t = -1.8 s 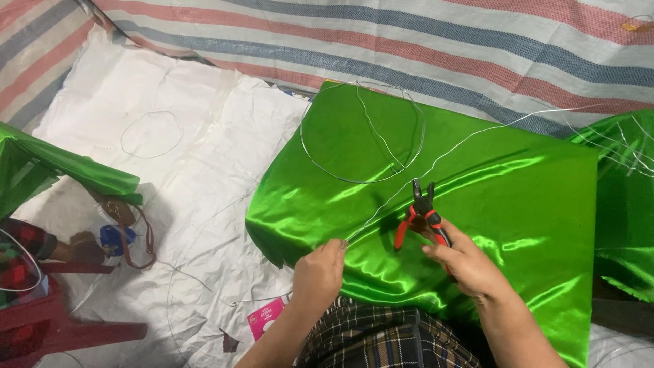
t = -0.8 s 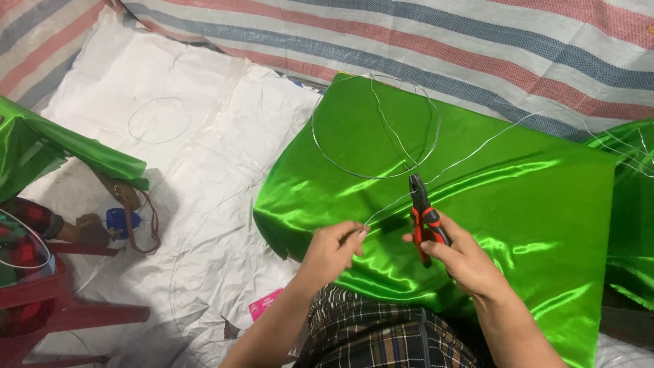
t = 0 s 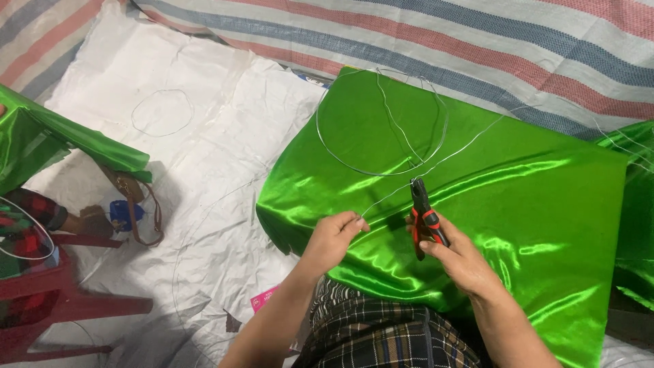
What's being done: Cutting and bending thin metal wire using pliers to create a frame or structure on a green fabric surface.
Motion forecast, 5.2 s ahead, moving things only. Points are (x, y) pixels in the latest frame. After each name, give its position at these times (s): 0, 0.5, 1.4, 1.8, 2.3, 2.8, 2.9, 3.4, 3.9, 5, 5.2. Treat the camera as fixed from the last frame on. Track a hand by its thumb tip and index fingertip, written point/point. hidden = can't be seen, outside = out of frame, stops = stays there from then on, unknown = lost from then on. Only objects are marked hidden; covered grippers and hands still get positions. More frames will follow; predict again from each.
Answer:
red and black pliers: (424, 215) (421, 214) (419, 214) (428, 211) (425, 213) (421, 215) (421, 215) (420, 215) (420, 216) (423, 224) (412, 231)
long thin silver wire: (394, 192) (397, 193) (396, 200) (402, 201) (401, 206) (397, 203) (397, 203) (398, 204) (399, 204) (381, 203) (377, 200)
left hand: (362, 221)/(368, 230) (373, 232)/(379, 242) (376, 241)/(386, 250) (376, 251)/(377, 262) (374, 256)/(375, 269) (372, 256)/(372, 267) (371, 256)/(372, 268) (372, 257)/(373, 270) (374, 259)/(375, 270) (370, 230)/(382, 235) (373, 218)/(384, 220)
right hand: (415, 244)/(421, 211) (413, 242)/(417, 208) (418, 240)/(416, 212) (426, 240)/(420, 211) (424, 242)/(418, 213) (419, 241)/(413, 213) (419, 241)/(413, 213) (418, 241)/(415, 211) (416, 238)/(411, 219) (413, 253)/(414, 222) (408, 264)/(407, 228)

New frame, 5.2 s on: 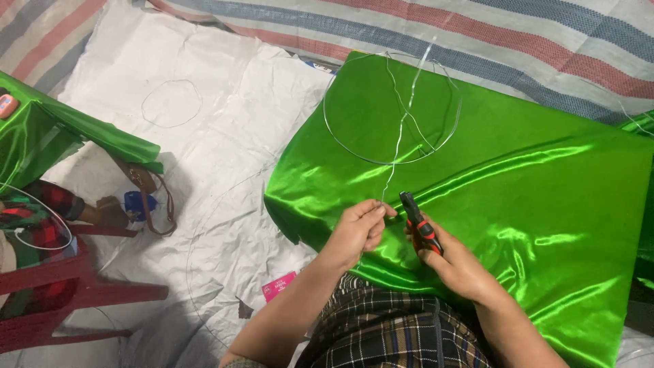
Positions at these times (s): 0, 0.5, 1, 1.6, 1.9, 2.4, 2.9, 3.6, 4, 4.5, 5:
long thin silver wire: (384, 192) (394, 195) (396, 197) (397, 202) (398, 207) (396, 196) (368, 162) (405, 175) (406, 186) stops
left hand: (380, 210)/(391, 212) (389, 213)/(398, 219) (390, 219)/(399, 224) (389, 222)/(400, 228) (388, 229)/(398, 239) (389, 217)/(397, 223) (363, 183)/(370, 197) (368, 195)/(377, 174) (373, 193)/(387, 182) (375, 196)/(386, 191) (377, 198)/(387, 191)
right hand: (416, 257)/(416, 220) (413, 252)/(413, 212) (410, 255)/(409, 216) (417, 252)/(416, 217) (419, 258)/(411, 223) (423, 262)/(414, 221) (422, 269)/(411, 227) (421, 257)/(413, 222) (419, 247)/(423, 210) (418, 245)/(419, 209) (415, 240)/(416, 211)

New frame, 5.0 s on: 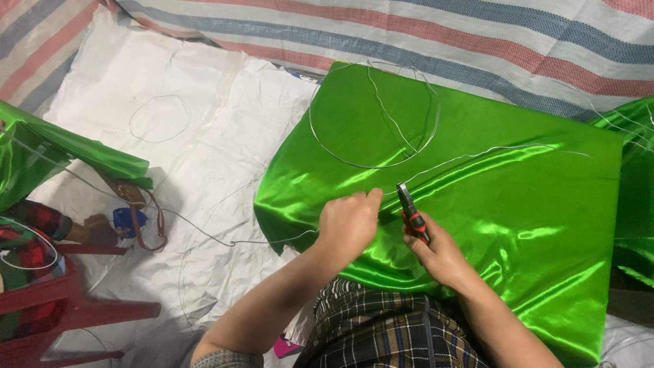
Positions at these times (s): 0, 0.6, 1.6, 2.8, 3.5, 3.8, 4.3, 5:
red and black pliers: (414, 217) (411, 214) (398, 223) (398, 225) (399, 226) (403, 225) (406, 226) (406, 231)
long thin silver wire: (393, 190) (393, 191) (377, 198) (379, 202) (383, 201) (386, 199) (389, 199) (388, 205)
left hand: (365, 202)/(375, 195) (366, 201)/(376, 195) (364, 208)/(370, 218) (366, 213)/(375, 222) (368, 210)/(376, 218) (374, 215)/(379, 220) (377, 214)/(382, 221) (376, 215)/(383, 224)
right hand: (406, 242)/(406, 213) (410, 241)/(401, 215) (398, 256)/(390, 223) (401, 256)/(391, 225) (391, 258)/(390, 226) (395, 256)/(395, 223) (398, 255)/(400, 222) (402, 261)/(400, 224)

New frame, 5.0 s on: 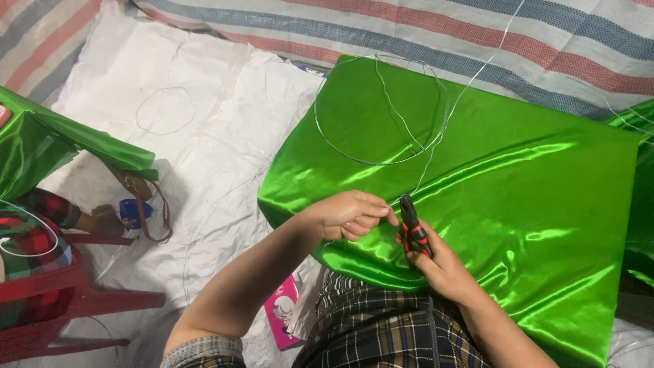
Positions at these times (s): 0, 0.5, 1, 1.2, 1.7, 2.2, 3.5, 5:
red and black pliers: (414, 227) (415, 228) (420, 229) (419, 232) (423, 236) (421, 241) (421, 224) (470, 193)
long thin silver wire: (396, 200) (398, 201) (399, 208) (399, 211) (403, 219) (399, 224) (402, 197) (410, 215)
left hand: (384, 211)/(391, 219) (386, 212)/(393, 220) (384, 217)/(392, 226) (385, 219)/(392, 230) (390, 229)/(399, 243) (381, 231)/(386, 248) (375, 211)/(374, 207) (389, 220)/(391, 220)
right hand: (409, 258)/(408, 220) (409, 258)/(407, 219) (420, 253)/(411, 214) (420, 255)/(410, 217) (424, 256)/(413, 219) (423, 257)/(412, 223) (425, 259)/(418, 215) (457, 220)/(461, 193)

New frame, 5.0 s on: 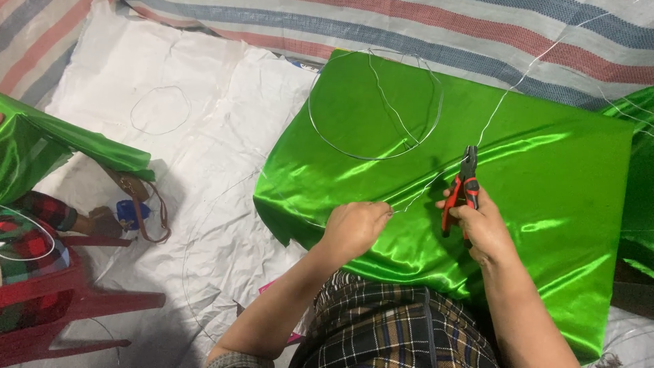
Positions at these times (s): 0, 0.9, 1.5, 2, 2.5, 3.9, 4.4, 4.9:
red and black pliers: (465, 184) (424, 223) (415, 229) (413, 230) (408, 229) (415, 225) (431, 228) (422, 232)
long thin silver wire: (406, 209) (400, 203) (399, 204) (402, 201) (397, 199) (401, 194) (413, 207) (406, 209)
left hand: (384, 213)/(386, 213) (382, 206)/(385, 203) (387, 206)/(386, 205) (392, 204)/(389, 208) (388, 199)/(388, 199) (378, 206)/(379, 202) (390, 216)/(397, 207) (394, 218)/(402, 217)
right hand: (452, 212)/(456, 184) (416, 251)/(416, 222) (412, 261)/(403, 228) (403, 259)/(403, 215) (403, 256)/(398, 219) (409, 257)/(404, 219) (422, 261)/(420, 219) (413, 258)/(405, 224)

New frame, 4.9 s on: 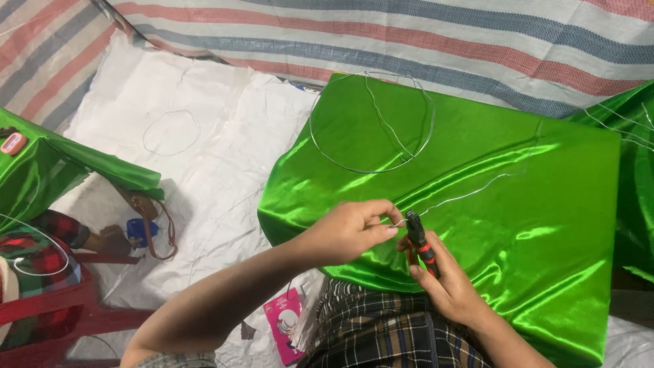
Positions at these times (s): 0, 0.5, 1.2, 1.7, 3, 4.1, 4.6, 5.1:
red and black pliers: (420, 242) (415, 240) (408, 243) (420, 233) (460, 244) (453, 235) (458, 237) (466, 241)
long thin silver wire: (403, 220) (398, 221) (389, 227) (394, 224) (281, 41) (249, 92) (281, 100) (288, 129)
left hand: (390, 229)/(398, 228) (386, 227)/(390, 223) (378, 235)/(386, 235) (374, 229)/(388, 225) (281, 43)/(280, 44) (254, 95)/(268, 89) (282, 103)/(290, 97) (269, 118)/(276, 113)
right hand: (411, 268)/(403, 236) (409, 259)/(409, 217) (407, 260)/(402, 227) (415, 260)/(415, 221) (460, 262)/(450, 242) (457, 237)/(459, 223) (444, 230)/(454, 192) (384, 236)/(375, 247)

